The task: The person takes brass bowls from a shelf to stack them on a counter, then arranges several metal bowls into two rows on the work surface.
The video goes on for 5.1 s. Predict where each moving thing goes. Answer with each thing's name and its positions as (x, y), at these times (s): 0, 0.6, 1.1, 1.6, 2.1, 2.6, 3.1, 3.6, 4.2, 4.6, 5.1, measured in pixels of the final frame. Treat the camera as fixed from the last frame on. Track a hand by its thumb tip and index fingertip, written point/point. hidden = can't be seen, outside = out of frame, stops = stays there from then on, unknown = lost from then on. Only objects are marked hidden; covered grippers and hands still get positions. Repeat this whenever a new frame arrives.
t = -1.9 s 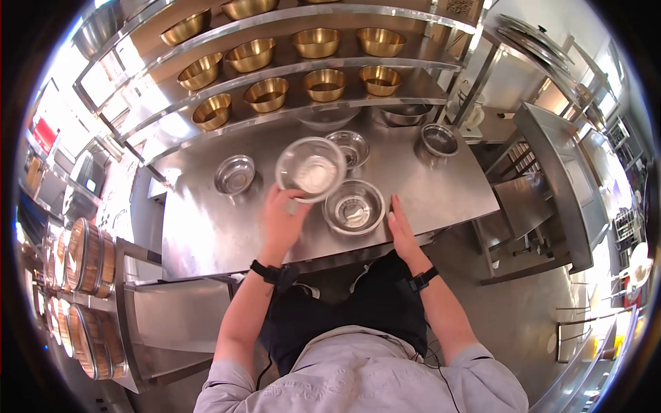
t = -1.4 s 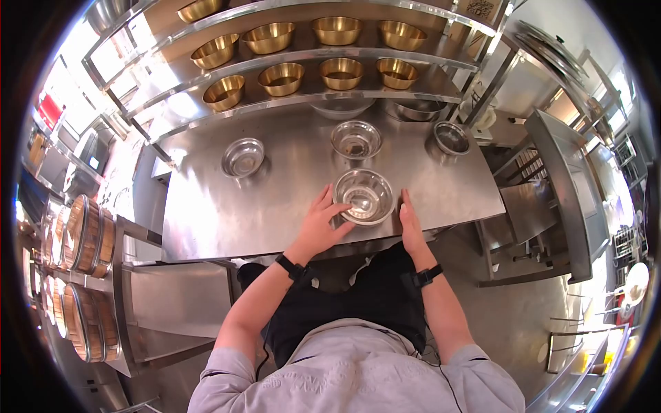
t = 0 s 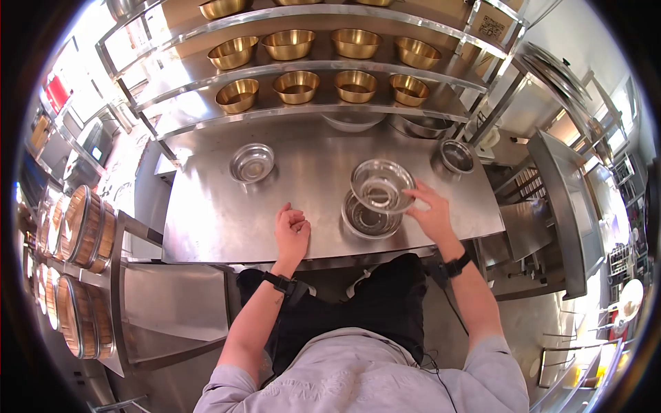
steel bowl: (383, 186) (395, 215) stops
shallow steel bowl: (252, 163) (253, 163) (365, 193) (372, 210) (372, 210) (372, 210) hidden hidden hidden (372, 211) (375, 207)
dark steel bowl: (456, 157) (456, 157) (456, 157) (456, 157) (456, 156) (417, 173) (373, 208) (373, 209) (373, 206) (296, 169) (253, 166)
left hand: (306, 222)/(301, 212) (262, 184)/(252, 180) (355, 225)/(348, 214) (361, 241)/(358, 208) (313, 227)/(306, 209) (311, 228)/(307, 213) (311, 227)/(306, 212) (359, 238)/(343, 200) (363, 232)/(356, 220) (296, 187)/(286, 182) (263, 183)/(247, 173)
right hand: (404, 213)/(405, 190) (399, 217)/(405, 197) (405, 215)/(403, 202) (408, 212)/(407, 199) (451, 171)/(462, 165) (426, 200)/(431, 190) (390, 238)/(402, 194) (383, 237)/(402, 198) (382, 238)/(407, 197) (377, 242)/(385, 223) (377, 236)/(386, 226)

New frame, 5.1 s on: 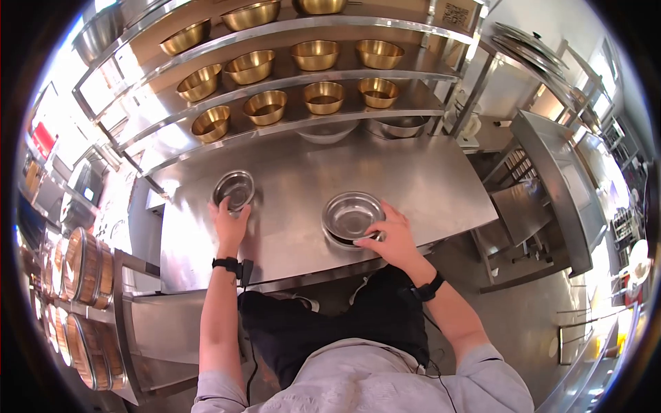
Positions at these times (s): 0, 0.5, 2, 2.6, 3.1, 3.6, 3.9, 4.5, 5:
steel bowl: hidden hidden (354, 221) (396, 168) (398, 162) stops
steel bowl: (358, 227) (358, 227) (286, 179) stops
shallow steel bowl: (353, 217) (419, 154) (439, 156) stops
steel bowl: hidden hidden hidden (353, 222) (351, 215) (341, 163) (347, 164) stops
left hand: (245, 207)/(229, 199) (347, 254)/(338, 230) (289, 199)/(277, 192) (345, 252)/(338, 236) (347, 238)/(337, 227) (346, 173)/(335, 165) (346, 184)/(338, 172) (295, 234)/(295, 231) (291, 239)/(291, 240)
right hand: (360, 245)/(368, 234) (414, 171)/(423, 167) (365, 249)/(375, 231) (395, 179)/(406, 176) (397, 201)/(413, 186) (391, 213)/(405, 197) (391, 213)/(403, 198) (387, 219)/(394, 203) (357, 251)/(366, 238)

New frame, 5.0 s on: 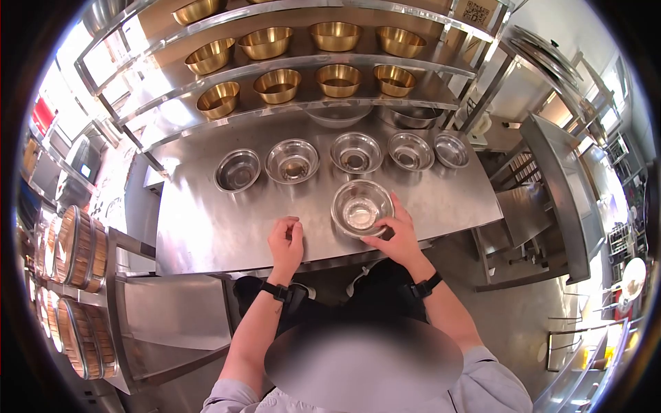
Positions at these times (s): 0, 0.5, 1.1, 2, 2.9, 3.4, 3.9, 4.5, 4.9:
steel bowl: (362, 209) (364, 205) (464, 195) (466, 187) stops
steel bowl: hidden hidden (363, 209) (364, 207) (227, 226) stops
steel bowl: hidden hidden hidden hidden (364, 205) (365, 204) (412, 185) (427, 199) (427, 199)
steel bowl: hidden hidden hidden hidden hidden hidden (363, 210) (332, 191) (292, 218)
left hand: (298, 224)/(298, 225) (300, 225)/(299, 226) (319, 234)/(309, 217) (363, 234)/(351, 223) (239, 252)/(226, 245) (317, 257)/(298, 225) (358, 243)/(353, 224) (332, 229)/(325, 217) (298, 249)/(290, 239)
right hand: (366, 241)/(376, 227) (368, 234)/(378, 225) (456, 207)/(465, 211) (384, 234)/(401, 206) (365, 236)/(379, 226) (366, 227)/(381, 221) (410, 214)/(425, 210) (418, 224)/(435, 210) (368, 243)/(378, 225)

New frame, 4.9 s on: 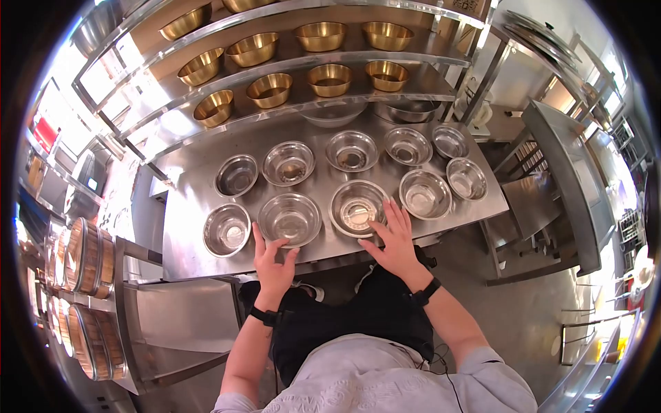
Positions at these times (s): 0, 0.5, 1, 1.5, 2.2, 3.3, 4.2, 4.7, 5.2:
steel bowl: (466, 179) (466, 179) (466, 179) (466, 179) (466, 179) (466, 179) (466, 179) (465, 181) (381, 208)
steel bowl: (226, 230) (226, 230) (226, 230) (226, 229) (226, 229) (226, 229) (294, 212) (369, 214) (349, 220)
steel bowl: (426, 194) (426, 194) (426, 194) (426, 194) (426, 194) (414, 190) (366, 214) hidden hidden
left hand: (295, 250)/(286, 241) (297, 255)/(278, 235) (248, 248)/(228, 238) (244, 247)/(215, 240) (246, 246)/(213, 238) (244, 245)/(219, 240) (304, 245)/(281, 232) (368, 245)/(355, 221) (302, 246)/(281, 232)
right hand: (364, 241)/(374, 223) (371, 248)/(379, 230) (360, 246)/(372, 235) (363, 245)/(375, 240) (363, 250)/(373, 219) (410, 225)/(429, 206) (411, 230)/(435, 205) (457, 199)/(469, 194) (389, 241)/(398, 214)

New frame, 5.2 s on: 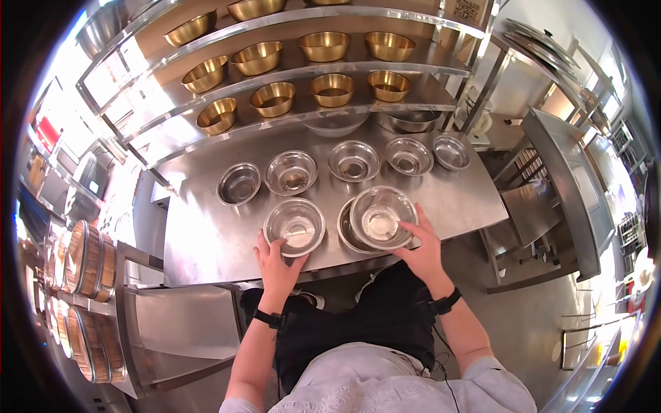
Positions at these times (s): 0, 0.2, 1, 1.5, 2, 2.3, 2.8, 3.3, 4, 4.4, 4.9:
steel bowl: (409, 157) (409, 157) (409, 157) (408, 157) (410, 184) (377, 219) (371, 225) hidden hidden hidden hidden
steel bowl: (290, 173) (290, 173) (290, 173) (290, 173) (290, 173) (291, 174) (331, 200) (375, 220) (385, 230) stops
steel bowl: (353, 162) (353, 162) (353, 162) (353, 162) (353, 162) (353, 162) (353, 162) (353, 162) (357, 166) (343, 174) (368, 208)
steel bowl: (383, 218) (369, 224) hidden hidden hidden hidden hidden hidden hidden hidden hidden
steel bowl: (294, 227) (291, 230) (374, 225) (362, 234) (362, 234) (362, 234) hidden hidden hidden hidden hidden
left hand: (304, 255)/(283, 241) (301, 256)/(285, 247) (368, 254)/(355, 221) (312, 232)/(288, 210) (298, 211)/(277, 189) (296, 200)/(286, 191) (322, 232)/(313, 219) (359, 254)/(354, 230) (345, 190)/(339, 179) (333, 189)/(324, 179) (348, 234)/(342, 220)
right hand: (391, 250)/(400, 223) (376, 258)/(387, 219) (414, 231)/(409, 213) (407, 183)/(422, 161) (417, 213)/(425, 198) (389, 250)/(396, 226) (394, 234)/(408, 204) (406, 224)/(407, 207) (402, 227)/(402, 210) (400, 228)/(399, 213) (408, 224)/(401, 211)

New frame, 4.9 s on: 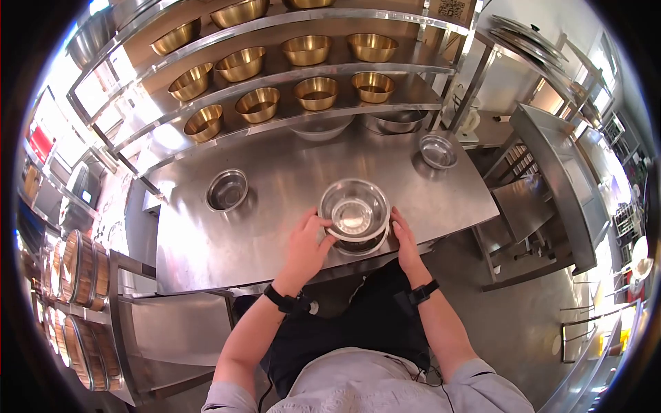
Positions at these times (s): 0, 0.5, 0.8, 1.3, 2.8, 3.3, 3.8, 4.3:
shallow steel bowl: (438, 152) (438, 152) (438, 152) (436, 151) (355, 224) stops
steel bowl: (353, 210) (356, 225) (355, 225) (355, 225) hidden hidden hidden hidden
left hand: (334, 237)/(327, 223) (340, 257)/(334, 240) (279, 236)/(277, 240) (275, 236)/(274, 244) (277, 236)/(275, 246) unknown
right hand: (395, 225)/(388, 211) (381, 234)/(387, 210) (386, 228)/(390, 209) (436, 165)/(449, 158) (395, 214)/(400, 194) (407, 206)/(395, 202) (412, 207)/(395, 205) (416, 207)/(397, 204)

